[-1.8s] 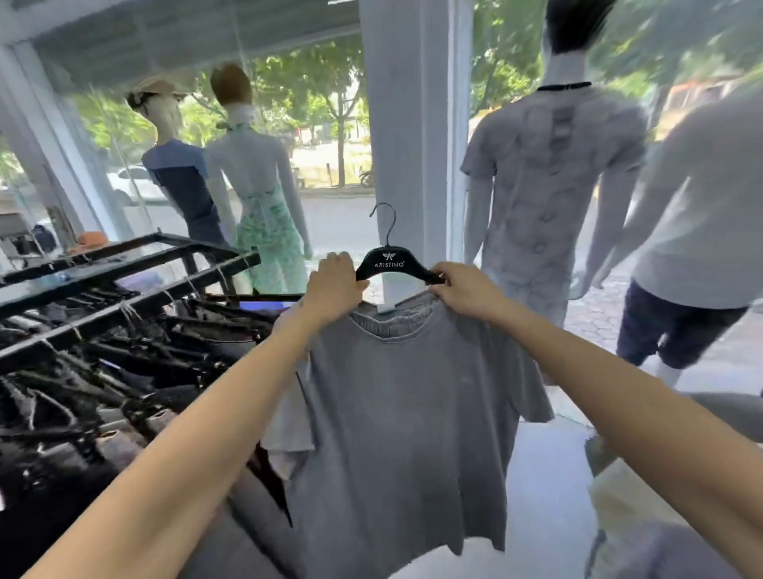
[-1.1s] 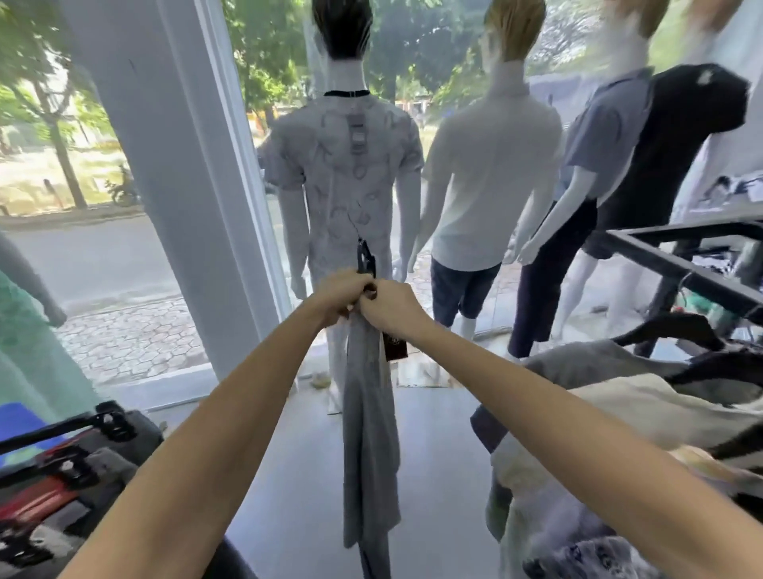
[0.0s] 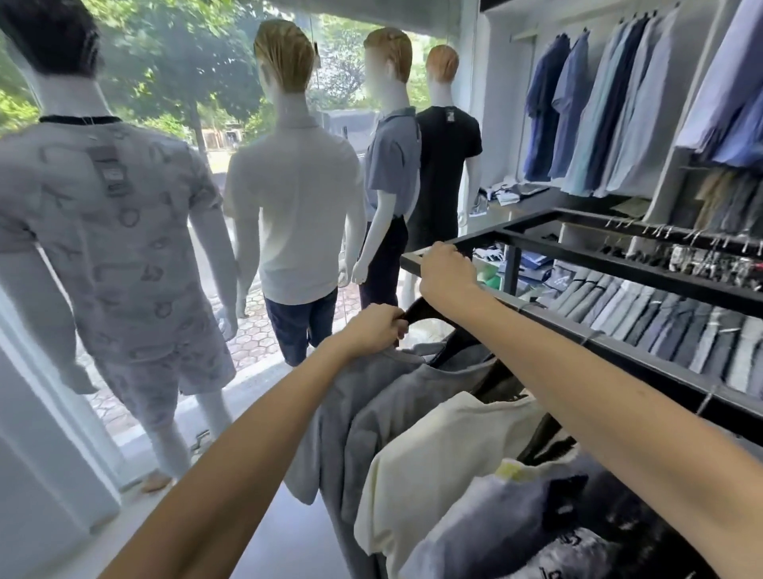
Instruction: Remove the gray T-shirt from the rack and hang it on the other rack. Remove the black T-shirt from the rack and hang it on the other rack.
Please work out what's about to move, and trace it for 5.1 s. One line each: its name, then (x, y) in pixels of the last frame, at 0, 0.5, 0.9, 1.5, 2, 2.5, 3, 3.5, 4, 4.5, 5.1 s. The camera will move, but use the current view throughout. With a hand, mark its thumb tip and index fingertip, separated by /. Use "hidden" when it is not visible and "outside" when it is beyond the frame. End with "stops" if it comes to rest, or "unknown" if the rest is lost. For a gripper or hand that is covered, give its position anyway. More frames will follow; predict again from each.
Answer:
gray T-shirt: (337, 406) (329, 418) (337, 447) stops
left hand: (398, 325)/(397, 338) (396, 332)/(388, 339) (238, 365)/(234, 372) unknown
right hand: (437, 271)/(442, 253) (392, 277)/(392, 264) (256, 342)/(247, 333) unknown

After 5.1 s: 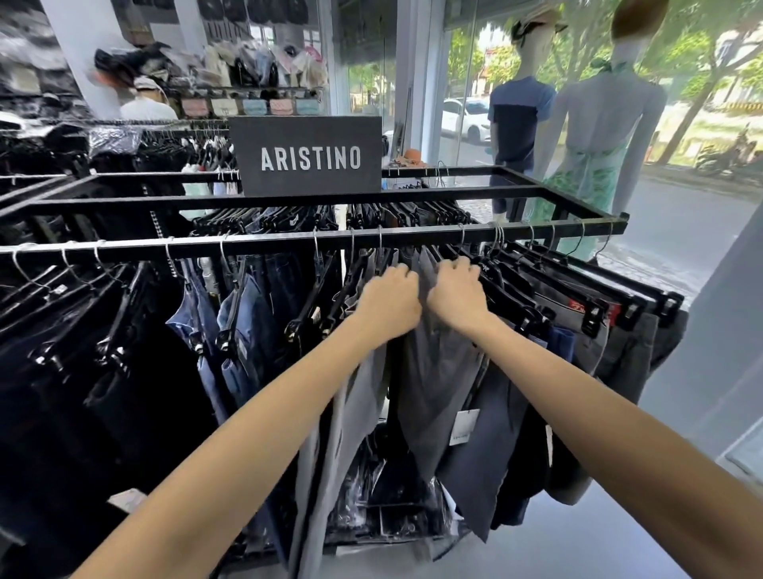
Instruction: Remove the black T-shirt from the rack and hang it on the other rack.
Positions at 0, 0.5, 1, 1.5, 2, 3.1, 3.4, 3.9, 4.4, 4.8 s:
black T-shirt with alo logo: (522, 466) (522, 466) (522, 466) (527, 428) (486, 386) (522, 401) (563, 407) outside outside outside
light gray shorts: (352, 436) (394, 455) (394, 455) (394, 455) (394, 455) (394, 455) (394, 455) hidden hidden hidden
medium gray shorts: (432, 382) (434, 385) (414, 365) (486, 399) (486, 399) (486, 399) hidden hidden hidden hidden
blue-gray shorts: (483, 442) (483, 442) (513, 389) (528, 390) (490, 403) (482, 434) stops
left hand: (414, 295)/(407, 282) (433, 283)/(417, 283) (397, 286)/(397, 276) (509, 290)/(495, 305) (427, 290)/(426, 295) (496, 275)/(478, 249) (598, 270)/(576, 259) outside outside outside
right hand: (440, 293)/(447, 276) (443, 307)/(443, 313) (441, 289)/(430, 294) (521, 301)/(503, 301) (515, 290)/(509, 293) (539, 292)/(546, 282) (660, 295)/(654, 288) outside outside outside

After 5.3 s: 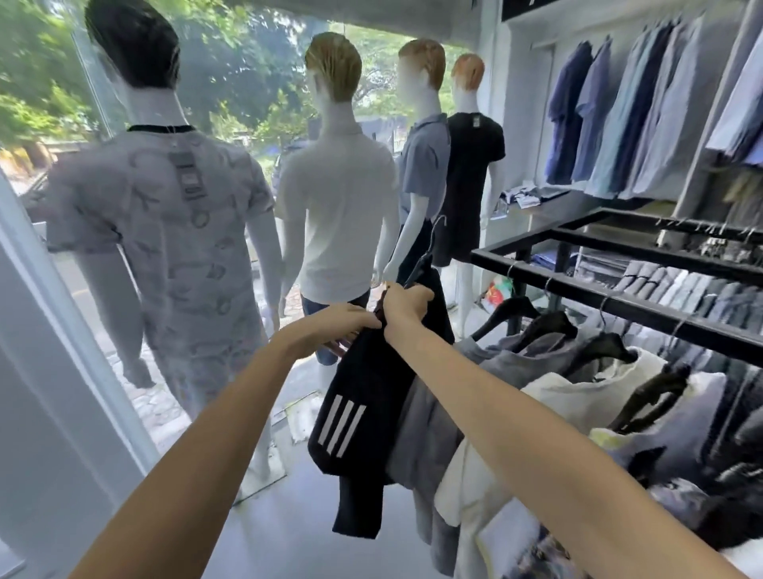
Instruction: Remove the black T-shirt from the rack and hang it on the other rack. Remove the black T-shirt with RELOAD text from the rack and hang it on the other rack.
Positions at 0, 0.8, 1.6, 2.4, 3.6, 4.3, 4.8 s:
black T-shirt with alo logo: (370, 400) (425, 380) (429, 407) stops
left hand: (379, 328)/(377, 335) (412, 345)/(422, 328) (369, 366)/(374, 360) outside unknown
right hand: (397, 292)/(410, 290) (453, 318)/(474, 319) (426, 315)/(422, 307) outside unknown

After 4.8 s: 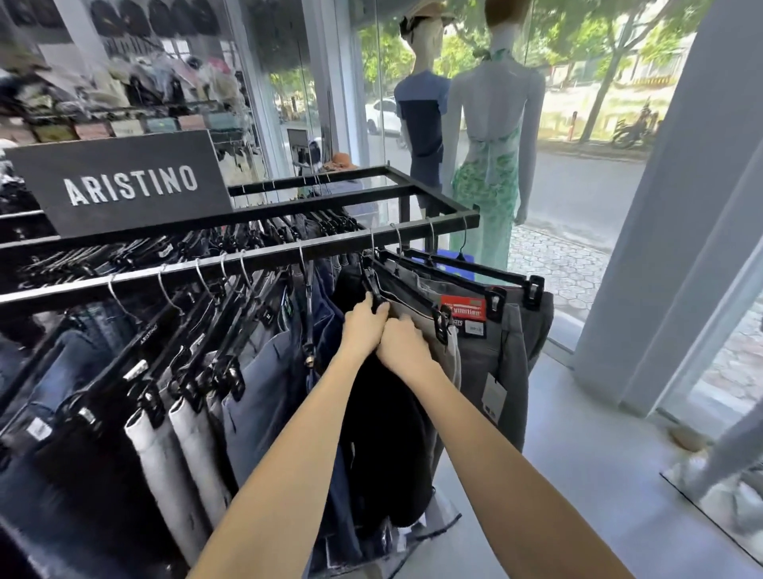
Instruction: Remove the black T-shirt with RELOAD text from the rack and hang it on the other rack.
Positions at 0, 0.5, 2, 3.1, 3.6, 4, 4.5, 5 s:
black RELOAD T-shirt: (387, 430) (406, 417) (665, 531) outside outside outside outside hidden
left hand: (384, 303)/(368, 291) (390, 318)/(396, 308) outside outside outside outside unknown
right hand: (384, 337)/(386, 326) (400, 325)/(394, 311) outside outside outside unknown

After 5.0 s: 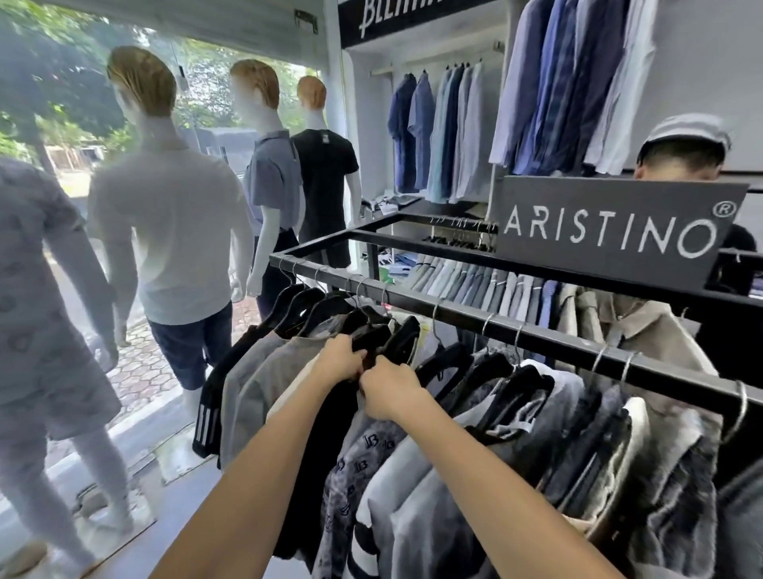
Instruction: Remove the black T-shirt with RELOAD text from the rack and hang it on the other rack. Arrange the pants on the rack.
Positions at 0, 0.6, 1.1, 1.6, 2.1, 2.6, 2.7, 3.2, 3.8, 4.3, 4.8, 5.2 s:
black RELOAD T-shirt: (322, 460) (279, 479) (265, 460) hidden hidden hidden hidden hidden hidden hidden hidden hidden
left hand: (363, 351)/(356, 354) (305, 346)/(306, 358) outside unknown
right hand: (373, 394)/(374, 391) (299, 377)/(303, 371) outside unknown

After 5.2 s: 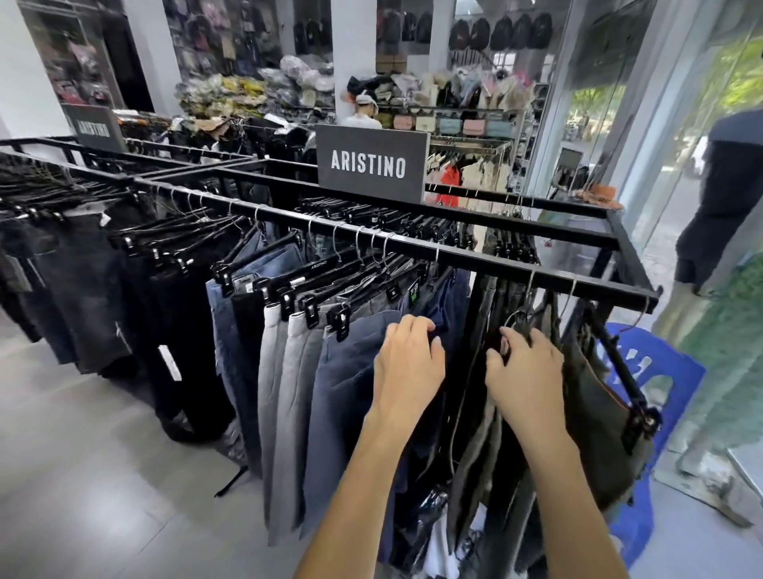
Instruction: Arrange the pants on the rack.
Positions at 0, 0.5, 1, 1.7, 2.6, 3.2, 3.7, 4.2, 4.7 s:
black shorts: (248, 340) (248, 340) (248, 340) (248, 340) (248, 340) (268, 345) (276, 346) (277, 343) (265, 307)
light gray shorts: (271, 400) (271, 400) (271, 400) (271, 400) (271, 400) (278, 384) (284, 384) (281, 373) (248, 369)
light gray shorts: (294, 412) (294, 412) (294, 412) (294, 412) (304, 443) (282, 375) (282, 375) (282, 375) (279, 381)
medium gray shorts: hidden hidden (312, 361) (340, 350) (357, 358) (326, 368) stops
blue-gray shorts: (340, 400) (340, 400) (340, 400) (375, 426) (381, 390) (370, 376) (355, 398) (361, 395) (352, 391)
navy blue shorts: (435, 346) (390, 404) (383, 420) (401, 422) (399, 416) (372, 404) (364, 407) stops
gray shorts with red label: (519, 478) (520, 418) stops
left hand: (436, 333)/(432, 321) (397, 349)/(387, 333) (346, 292)/(353, 291) (398, 326)/(403, 312) (336, 292)/(347, 291) (314, 295)/(307, 291) (302, 297)/(313, 287) (309, 294)/(313, 284) (327, 259)/(334, 263)
right hand: (497, 350)/(507, 328) (456, 336)/(449, 322) (399, 330)/(421, 320) (397, 312)/(396, 317) (393, 311)/(392, 317) (384, 306)/(386, 311) (384, 308)/(383, 316) (386, 307)/(388, 310) (376, 298)/(385, 303)

